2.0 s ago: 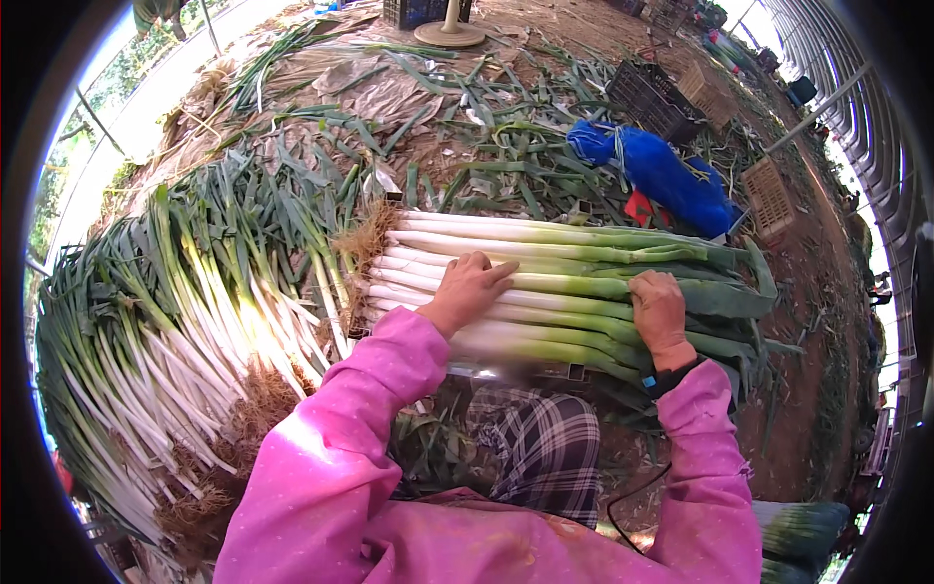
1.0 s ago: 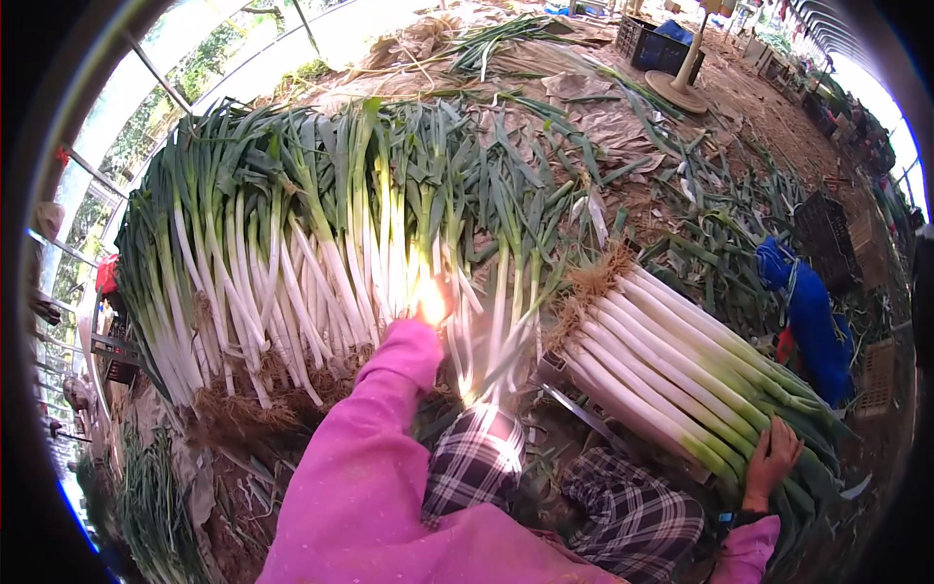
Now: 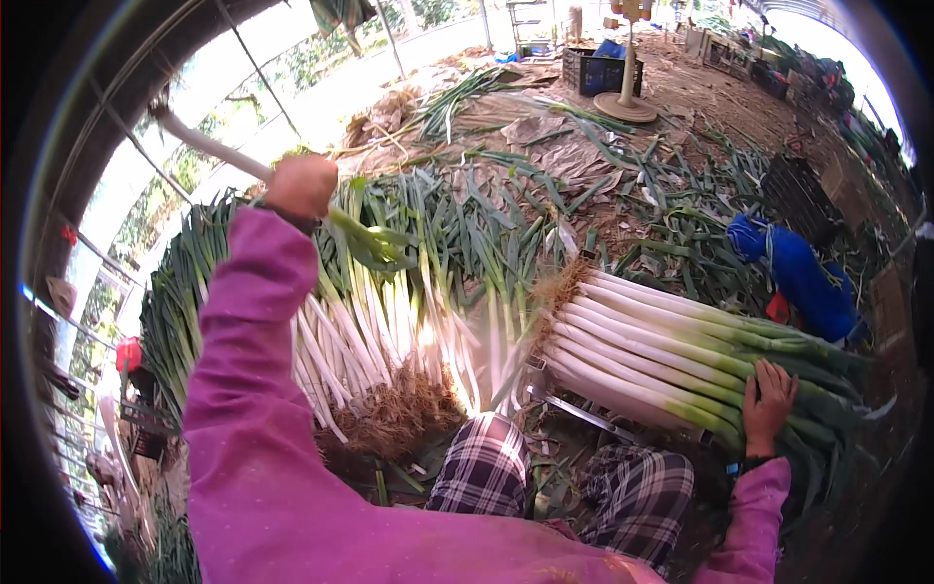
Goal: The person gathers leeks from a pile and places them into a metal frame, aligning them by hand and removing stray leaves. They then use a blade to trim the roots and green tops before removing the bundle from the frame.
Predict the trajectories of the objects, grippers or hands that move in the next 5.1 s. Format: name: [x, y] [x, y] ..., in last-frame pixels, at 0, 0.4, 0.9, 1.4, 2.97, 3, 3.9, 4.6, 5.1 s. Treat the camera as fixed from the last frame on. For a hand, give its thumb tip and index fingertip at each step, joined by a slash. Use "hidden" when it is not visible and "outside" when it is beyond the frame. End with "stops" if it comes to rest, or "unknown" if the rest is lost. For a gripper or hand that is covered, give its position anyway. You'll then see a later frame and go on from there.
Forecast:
thick leek with broad leaves: [299, 190] outside [701, 336] [681, 339] [662, 326] [662, 326] [662, 326] hidden hidden
slim leek with short leaves: hidden hidden hidden hidden [383, 293] [391, 292] [504, 308] stops
slender leek: hidden hidden hidden hidden [429, 293] [429, 293] [429, 293] [457, 315] [449, 315]
left hand: [318, 193]/[316, 190] outside [695, 341]/[709, 326] [678, 339]/[683, 330] [408, 324]/[393, 309] [410, 324]/[396, 309] [508, 333]/[511, 326] [475, 377]/[463, 368] [453, 341]/[443, 338]

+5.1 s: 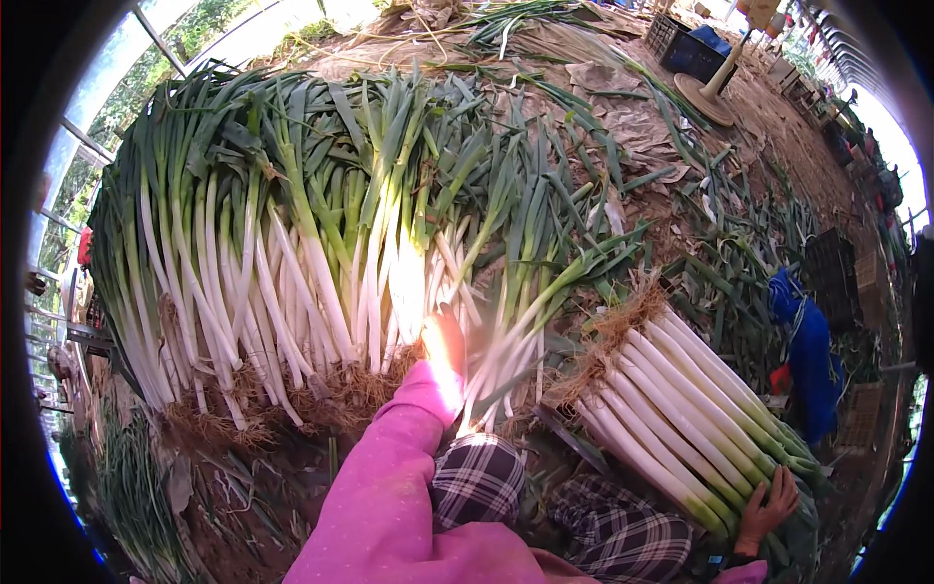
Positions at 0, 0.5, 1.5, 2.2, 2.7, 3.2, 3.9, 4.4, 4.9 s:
slender leek: [460, 277] [481, 269] hidden hidden hidden hidden hidden hidden hidden
small bunch of thin leeks: [382, 234] [381, 244] [481, 279] [486, 278] [486, 278] [484, 280] [497, 283] stops
leek with long green neck: hidden hidden hidden hidden [465, 293] [465, 293] [468, 303] [457, 327] [449, 318]
left hand: [456, 309]/[442, 300] [378, 283]/[369, 268] [487, 334]/[480, 315] [492, 325]/[475, 314] [432, 278]/[424, 268] [499, 309]/[490, 304] [471, 325]/[464, 320] [460, 364]/[451, 350] [466, 361]/[462, 347]

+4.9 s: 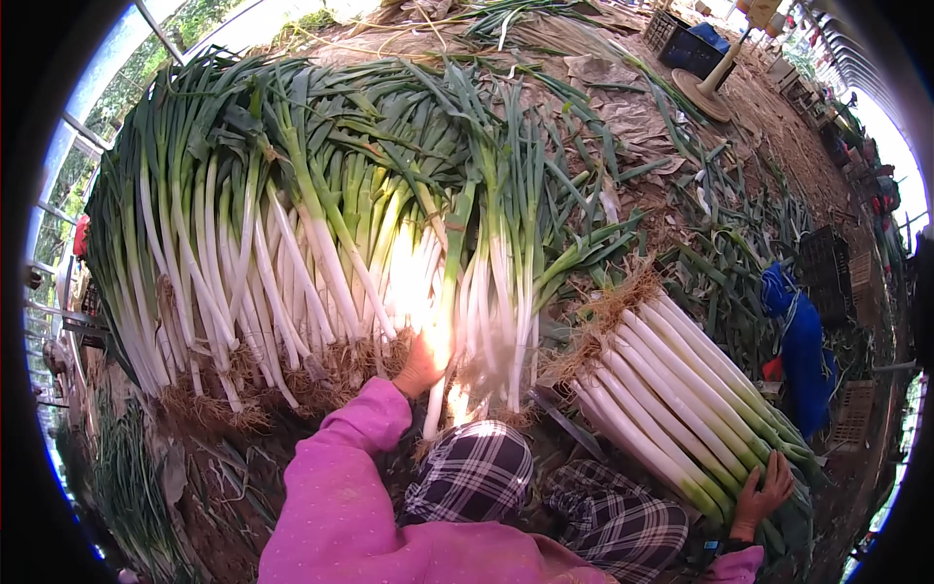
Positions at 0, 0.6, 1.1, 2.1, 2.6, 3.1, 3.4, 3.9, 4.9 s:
leek with long green neck: [447, 299] [499, 272] [498, 238] [498, 238] hidden hidden hidden hidden hidden
thick leek with long leaves: [317, 222] [317, 222] [317, 222] [312, 210] hidden [838, 367] [730, 396] [716, 388] hidden
long leek with pale green neck: [356, 258] [356, 258] [356, 258] [356, 258] hidden hidden hidden hidden [349, 233]
left hand: [462, 343]/[458, 329] [496, 309]/[488, 288] [463, 262]/[448, 241] [311, 214]/[302, 204] unknown
right hand: [761, 467]/[778, 450] [761, 466]/[777, 449] [762, 470]/[778, 457] [751, 456]/[770, 440] [746, 459]/[767, 445] [746, 461]/[767, 447] [743, 461]/[763, 446] [757, 454]/[776, 436] [769, 447]/[783, 433]

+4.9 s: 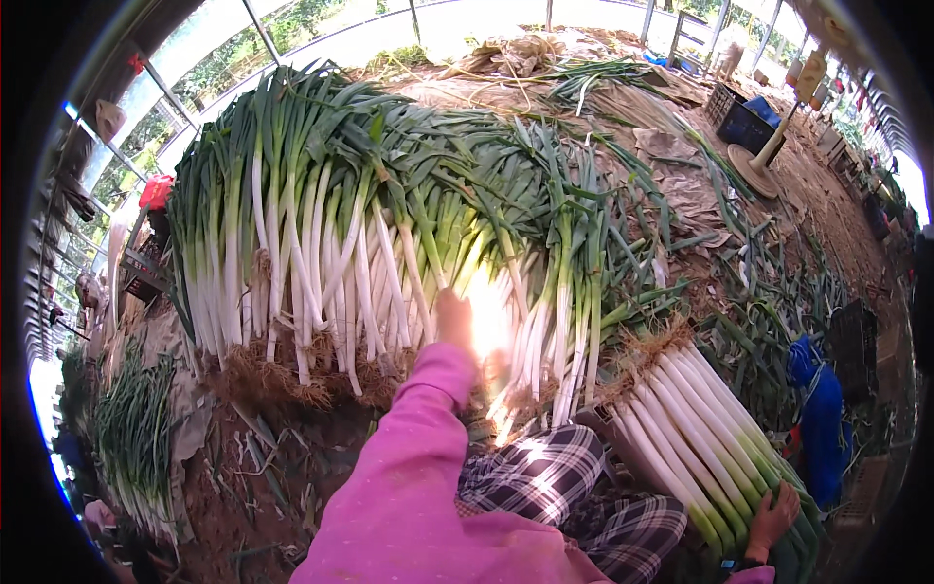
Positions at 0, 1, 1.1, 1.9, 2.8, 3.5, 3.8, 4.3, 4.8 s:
thick white-stemmed leek: hidden hidden hidden [442, 314] [346, 359] hidden [838, 294] [731, 427] [721, 417]
long leek with pale green neck: [433, 260] [453, 272] [453, 272] [453, 272] [453, 272] hidden hidden hidden hidden
left hand: [476, 295]/[463, 286] [457, 316]/[450, 310] [458, 314]/[450, 307] [460, 329]/[451, 324] [342, 375]/[330, 365] unknown
right hand: [772, 495]/[786, 483] [774, 498]/[788, 484] [774, 498]/[789, 484] [771, 497]/[786, 482] [768, 478]/[784, 467] [758, 476]/[777, 466] [755, 484]/[773, 474] [757, 494]/[774, 482] [761, 484]/[778, 468]

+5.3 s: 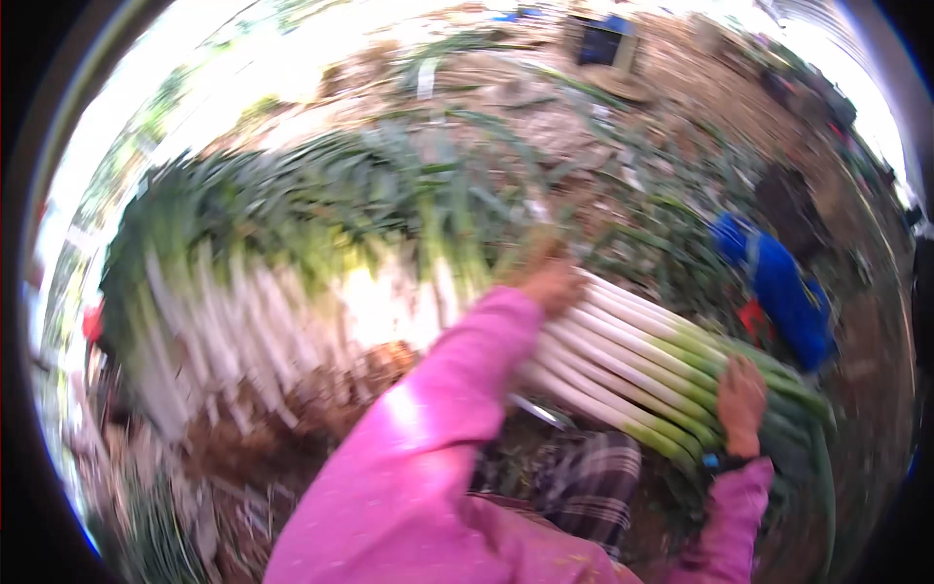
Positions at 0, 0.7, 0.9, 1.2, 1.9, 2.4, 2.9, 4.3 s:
long leek with pale green neck: hidden [336, 285] [355, 275] [379, 272] [713, 192] [658, 306] [656, 315] [648, 311]
left hand: [581, 293]/[588, 276] [352, 289]/[347, 289] [372, 281]/[375, 282] [402, 268]/[392, 270] [729, 204]/[713, 202] [652, 305]/[673, 297] [628, 301]/[636, 296] [614, 301]/[612, 287]
right hand: [725, 374]/[733, 355] [740, 372]/[746, 354] [740, 371]/[748, 352] [739, 370]/[747, 351] [717, 364]/[731, 345] [707, 369]/[722, 349] [710, 372]/[725, 353] [846, 457]/[844, 460]

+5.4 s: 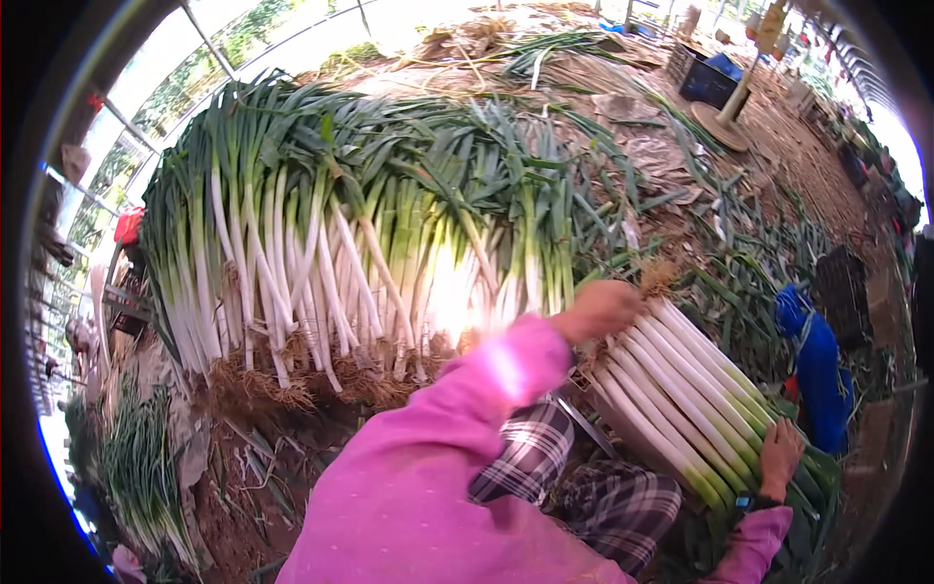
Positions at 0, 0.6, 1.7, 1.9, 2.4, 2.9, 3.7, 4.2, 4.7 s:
leek with tan stem: [374, 245] [363, 249] [386, 242] [386, 242] [386, 242] [386, 242] [386, 242] [387, 247] [351, 254]
thin white-stemmed leek: hidden hidden hidden hidden [348, 276] [362, 345] [429, 414] [498, 238] [498, 238]
left hand: [636, 306]/[633, 303] [404, 317]/[387, 305] [367, 309]/[346, 295] [355, 305]/[333, 304] [364, 319]/[358, 320] [390, 446]/[384, 433] [400, 456]/[397, 439] [436, 304]/[434, 286] [383, 288]/[378, 284]
right hand: [773, 425]/[783, 418] [775, 418]/[784, 409] [777, 416]/[787, 409] [774, 414]/[783, 407] [775, 413]/[784, 404] [776, 410]/[785, 402] [772, 402]/[783, 394] [776, 417]/[785, 409] [777, 421]/[786, 411]

